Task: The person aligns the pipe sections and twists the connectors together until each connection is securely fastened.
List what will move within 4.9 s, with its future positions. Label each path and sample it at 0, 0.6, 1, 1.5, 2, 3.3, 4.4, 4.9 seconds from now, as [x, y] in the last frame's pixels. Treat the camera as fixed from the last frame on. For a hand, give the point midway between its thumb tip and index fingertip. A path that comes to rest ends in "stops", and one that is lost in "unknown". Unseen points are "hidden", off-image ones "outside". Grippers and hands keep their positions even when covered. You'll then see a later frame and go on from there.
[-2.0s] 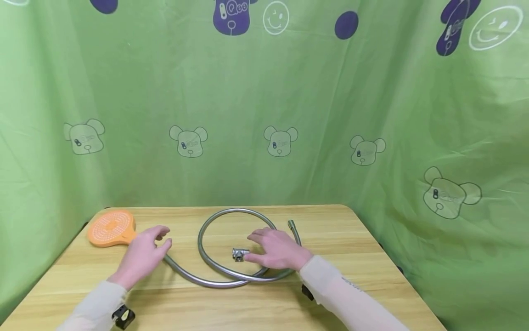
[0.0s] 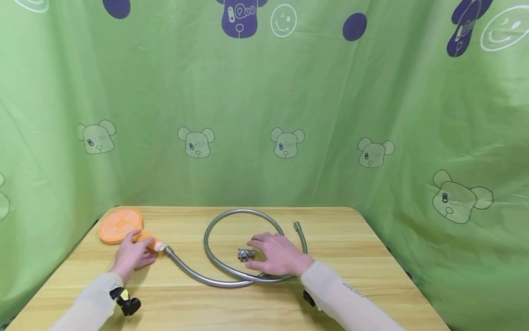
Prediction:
right hand: [260, 251] [255, 252] [246, 253] [230, 255] [215, 259] [196, 263] [194, 267] [195, 268]

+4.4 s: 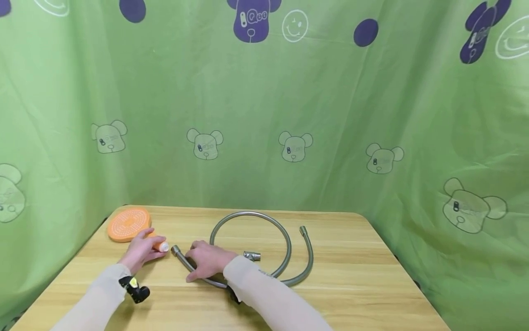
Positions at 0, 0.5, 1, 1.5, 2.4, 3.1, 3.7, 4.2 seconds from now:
orange shower head: [135, 228] [134, 227] [134, 228] [133, 227] [130, 223] [128, 220] stops
right hand: [200, 268] [201, 269] [204, 266] [203, 264] [195, 254] [194, 254] [192, 251] [190, 251]

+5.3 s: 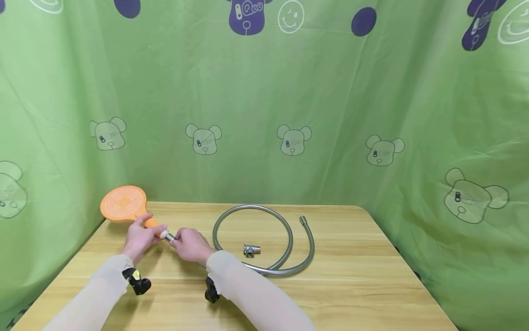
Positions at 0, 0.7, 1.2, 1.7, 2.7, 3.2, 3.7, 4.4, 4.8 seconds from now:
right hand: [187, 243] [187, 239] [186, 238] [187, 238] [186, 236] [188, 232] [183, 239] [184, 234] [185, 234]

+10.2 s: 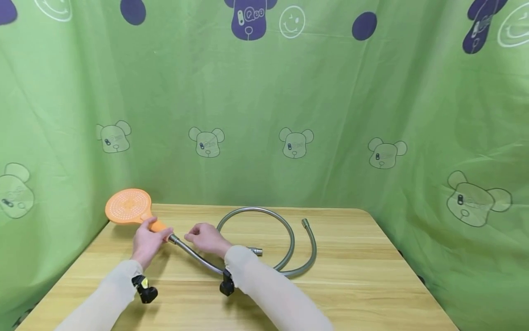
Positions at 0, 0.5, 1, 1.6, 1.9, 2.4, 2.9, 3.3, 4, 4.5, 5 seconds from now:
orange shower head: [135, 211] [139, 213] [142, 216] [144, 221] stops
left hand: [179, 222] [180, 225] [181, 228] [182, 231] [183, 232] [183, 233] [183, 234] [181, 234] [195, 225] [225, 223] [244, 226]
right hand: [201, 236] [217, 235] [226, 233] [235, 233] [237, 232] [243, 231] [253, 228] [260, 227] [275, 224] [291, 223] [303, 222]

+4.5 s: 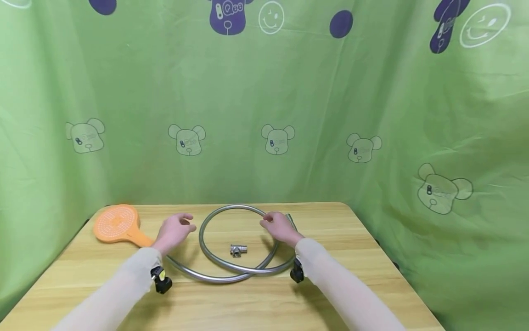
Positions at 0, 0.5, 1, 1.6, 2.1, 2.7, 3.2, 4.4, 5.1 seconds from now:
small chrome angle valve: [238, 250] [238, 250] [238, 250] [238, 250] [239, 250] [238, 249] [238, 249] [235, 241] [232, 232]
left hand: [209, 222] [227, 224] [243, 233] [250, 244] [252, 247] [252, 249] [252, 250] [249, 243] [247, 235]
right hand: [275, 219] [286, 217] [296, 219] [305, 222] [306, 223] [304, 225] [307, 226] [306, 220] [297, 217]

